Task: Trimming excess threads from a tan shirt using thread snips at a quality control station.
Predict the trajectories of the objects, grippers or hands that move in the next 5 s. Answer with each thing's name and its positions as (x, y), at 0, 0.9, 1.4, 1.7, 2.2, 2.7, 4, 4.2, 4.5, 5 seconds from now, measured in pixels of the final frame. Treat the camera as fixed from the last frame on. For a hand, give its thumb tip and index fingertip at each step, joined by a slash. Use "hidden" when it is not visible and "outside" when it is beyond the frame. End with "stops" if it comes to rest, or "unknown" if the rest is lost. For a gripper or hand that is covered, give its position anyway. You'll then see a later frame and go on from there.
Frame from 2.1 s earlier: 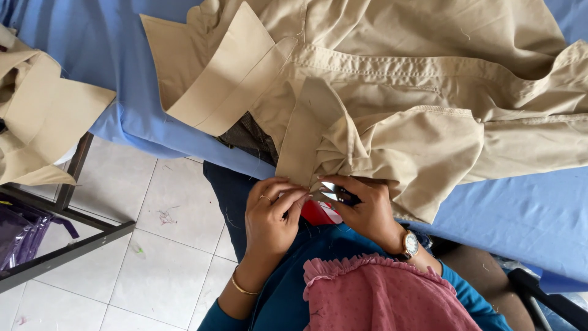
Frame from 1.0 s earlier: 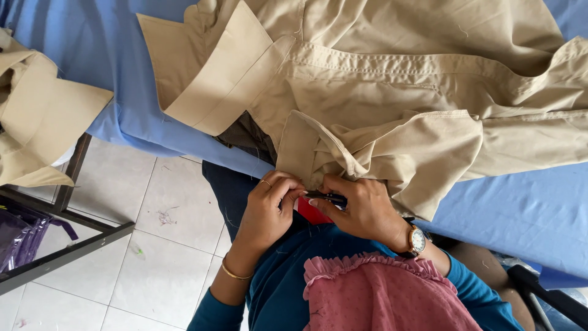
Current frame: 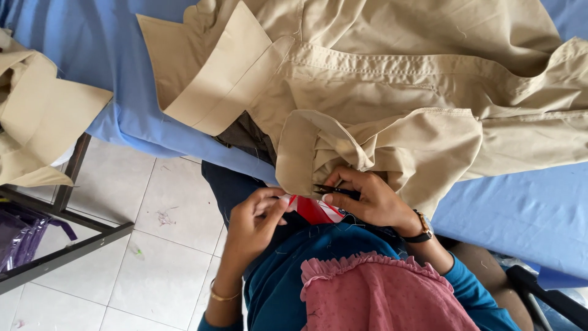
tan shirt: (374, 85) (387, 84) (389, 82) (389, 83) (390, 83) (396, 82) (392, 84) stops
dark thread snips: (337, 191) (363, 151) (372, 136) (346, 142) (364, 145) (350, 160) (338, 148) (339, 148) (362, 156) (350, 160)
left hand: (287, 202)/(286, 197) (314, 140)/(326, 121) (320, 151)/(329, 119) (318, 148)/(325, 124) (317, 149)/(325, 122) (335, 145)/(344, 128) (318, 133)/(316, 140) (318, 132)/(316, 138) (322, 131)/(319, 136) (332, 155)/(332, 155)
right hand: (324, 200)/(325, 191) (345, 153)/(352, 135) (348, 135)/(351, 123) (326, 143)/(333, 136) (345, 139)/(347, 139) (341, 153)/(340, 147) (332, 154)/(341, 148) (334, 152)/(343, 147) (337, 160)/(343, 151) (330, 163)/(333, 160)

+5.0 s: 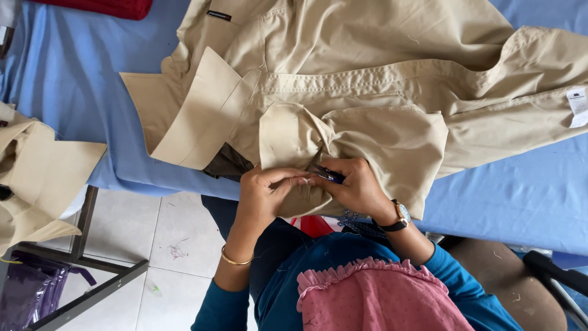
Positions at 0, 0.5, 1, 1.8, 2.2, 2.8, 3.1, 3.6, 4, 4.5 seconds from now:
dark thread snips: (329, 175) (340, 185) (330, 190) (325, 190) (337, 175) (352, 156) (357, 151) (354, 151) (364, 150) (366, 159)
left hand: (309, 173)/(309, 173) (294, 169)/(293, 165) (302, 171)/(300, 169) (303, 172)/(301, 170) (301, 173)/(298, 174) (263, 190)/(258, 187) (204, 229)/(199, 227) (341, 190)/(324, 176) (337, 180)/(330, 172) (334, 177)/(329, 174)
right hand: (311, 179)/(313, 177) (319, 193)/(323, 183) (322, 198)/(328, 188) (315, 194)/(322, 188) (339, 189)/(336, 196) (331, 165)/(336, 155) (333, 159)/(334, 160) (328, 159)/(333, 160) (342, 152)/(344, 167) (342, 156)/(342, 178)

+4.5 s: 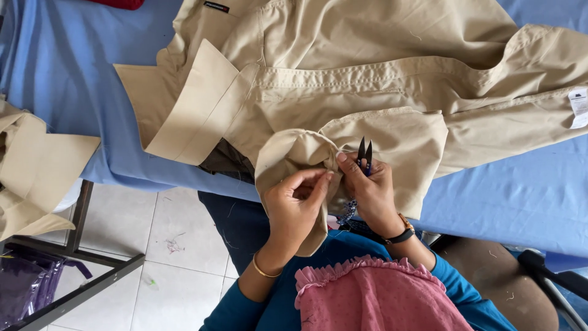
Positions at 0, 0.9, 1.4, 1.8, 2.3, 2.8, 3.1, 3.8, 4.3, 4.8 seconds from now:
dark thread snips: (365, 158) (339, 180) (330, 169) (335, 171) (340, 167) (372, 161) (345, 182) (342, 194) (329, 189) (329, 192)
left hand: (332, 175)/(327, 173) (287, 151)/(281, 186) (293, 160)/(286, 193) (289, 160)/(289, 190) (296, 159)/(290, 195) (271, 152)/(278, 180) (286, 166)/(287, 183) (279, 172)/(287, 188) (285, 171)/(295, 187) (289, 172)/(296, 192)
right hand: (341, 155)/(340, 177) (316, 182)/(327, 165) (312, 173)/(326, 163) (319, 172)/(325, 172) (304, 166)/(316, 153) (347, 155)/(342, 173) (318, 176)/(316, 172) (318, 198)/(314, 181) (315, 197)/(318, 182) (318, 197)/(321, 189)

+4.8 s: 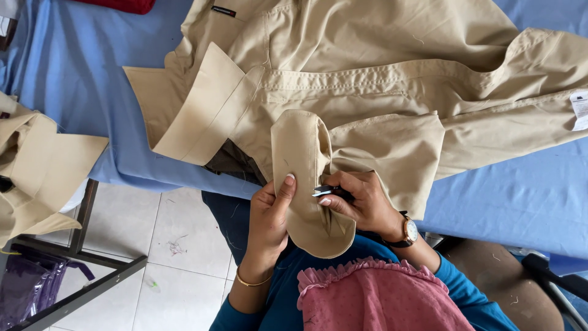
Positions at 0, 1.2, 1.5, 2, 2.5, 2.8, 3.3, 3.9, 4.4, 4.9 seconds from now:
dark thread snips: (333, 191) (362, 173) (365, 168) (365, 171) (363, 180) (361, 178) (361, 179) (346, 166) (363, 175) (364, 172)
left hand: (293, 171)/(300, 191) (278, 161)/(283, 167) (328, 176)/(320, 156) (341, 184)/(327, 141) (340, 163)/(334, 149) (329, 159)/(329, 157) (315, 167)/(318, 167) (326, 169)/(328, 172) (306, 169)/(312, 172) (300, 225)/(302, 220)
right hand: (321, 197)/(325, 188) (341, 188)/(340, 179) (342, 180)/(338, 174) (349, 195)/(343, 155) (340, 195)/(333, 157) (338, 189)/(333, 162) (339, 183)/(336, 167) (344, 172)/(348, 164) (338, 186)/(340, 174) (344, 177)/(340, 182)

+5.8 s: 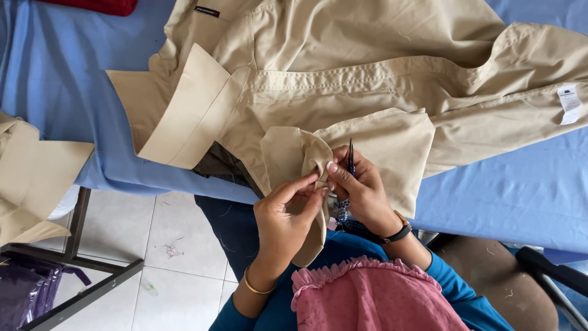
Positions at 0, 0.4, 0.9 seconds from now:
dark thread snips: (351, 162) (349, 172) (366, 170)
left hand: (325, 190)/(318, 175) (319, 186)/(316, 181) (296, 178)/(295, 177)
right hand: (332, 163)/(329, 167) (327, 168)/(327, 167) (356, 162)/(351, 154)

